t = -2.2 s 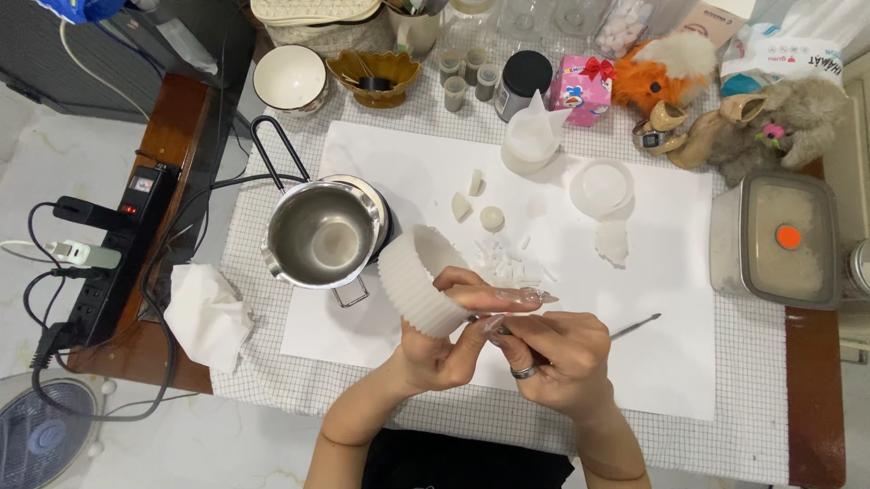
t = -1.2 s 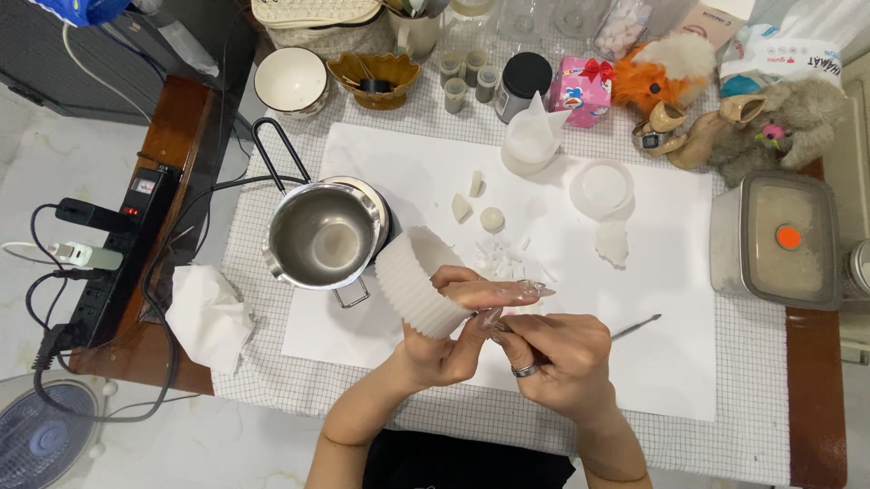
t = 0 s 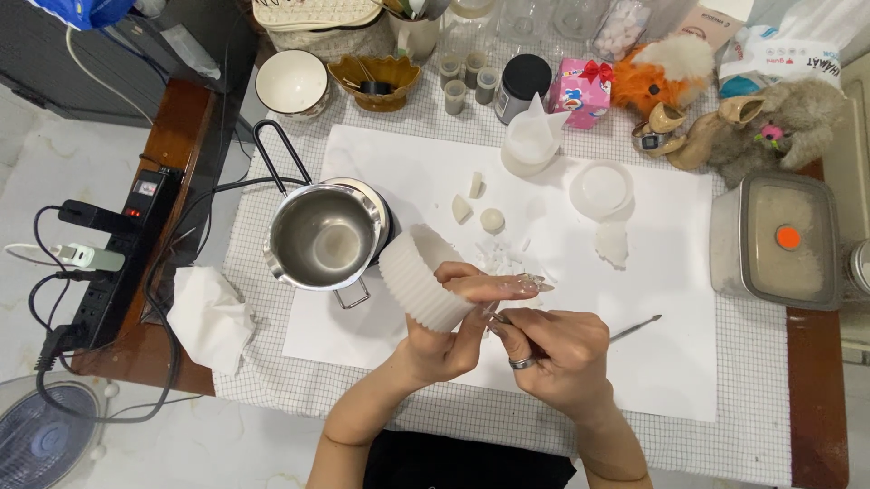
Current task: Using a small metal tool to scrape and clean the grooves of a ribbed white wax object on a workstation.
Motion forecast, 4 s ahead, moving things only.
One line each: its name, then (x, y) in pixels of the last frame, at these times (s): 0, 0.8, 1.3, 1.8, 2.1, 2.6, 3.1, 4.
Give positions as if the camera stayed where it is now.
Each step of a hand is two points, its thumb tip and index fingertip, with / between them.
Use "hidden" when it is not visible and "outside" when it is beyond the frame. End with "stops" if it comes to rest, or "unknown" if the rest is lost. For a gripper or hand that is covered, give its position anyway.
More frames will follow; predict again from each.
ribbed white wax ring: (424, 278) (457, 234) (459, 246) (445, 262) (431, 271) (423, 276) (418, 274) (438, 223)
small metal scraping tool: (502, 321) (520, 297) (513, 300) (502, 320) (498, 325) (497, 327) (496, 323) (516, 302)
left hand: (482, 296)/(514, 287) (465, 258)/(490, 208) (496, 298)/(493, 219) (485, 309)/(493, 282) (483, 315)/(491, 305) (484, 313)/(489, 306) (482, 309)/(490, 304) (438, 245)/(481, 218)
right hand: (502, 322)/(505, 325) (524, 305)/(521, 314) (514, 306)/(517, 313) (501, 321)/(505, 317) (498, 330)/(502, 318) (497, 323)/(499, 319) (498, 322)/(501, 320) (530, 311)/(523, 313)

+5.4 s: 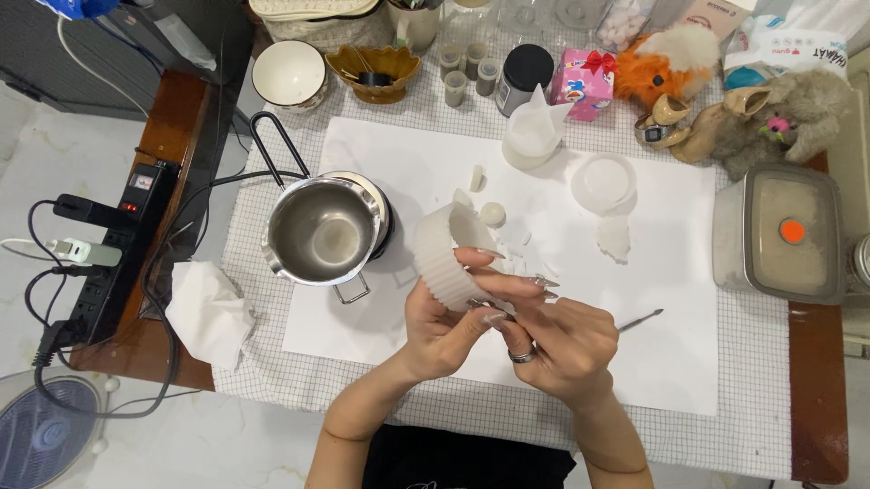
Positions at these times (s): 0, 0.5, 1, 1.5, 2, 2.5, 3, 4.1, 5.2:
ribbed white wax ring: (451, 255) (447, 263) (430, 273) (426, 275) (421, 281) (422, 280) (426, 228) (441, 260) (410, 290)
small metal scraping tool: (506, 314) (502, 326) (501, 326) (501, 325) (501, 325) (502, 321) (509, 291) (505, 316) (499, 327)
left hand: (498, 313)/(493, 259) (493, 319)/(496, 293) (492, 318)/(502, 313) (484, 310)/(494, 311) (481, 311)/(487, 314) (489, 309)/(496, 309) (416, 264)/(461, 225) (503, 319)/(500, 284) (477, 336)/(488, 317)
right hand: (502, 313)/(511, 319) (497, 323)/(502, 325) (500, 327)/(502, 325) (501, 327)/(506, 323) (499, 328)/(503, 321) (504, 315)/(506, 322) (507, 298)/(507, 298) (498, 317)/(500, 311) (490, 328)/(500, 327)

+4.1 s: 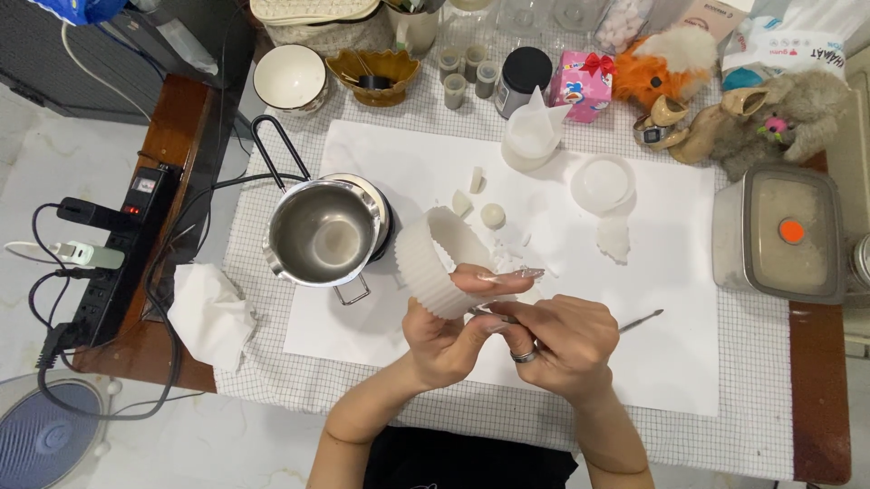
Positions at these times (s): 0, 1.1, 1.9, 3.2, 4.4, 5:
ribbed white wax ring: (439, 262) (408, 292) (440, 240) (503, 232) (514, 235) (505, 224)
small metal scraping tool: (503, 318) (498, 328) (508, 296) (537, 290) (550, 299) (543, 279)
left hand: (501, 321)/(498, 285) (475, 337)/(487, 319) (429, 284)/(483, 253) (506, 252)/(536, 268) (516, 257)/(541, 275) (495, 273)/(521, 263)
right hand: (497, 319)/(499, 313) (489, 329)/(499, 329) (503, 302)/(511, 309) (515, 276)/(522, 278) (502, 286)/(530, 308) (520, 285)/(522, 317)

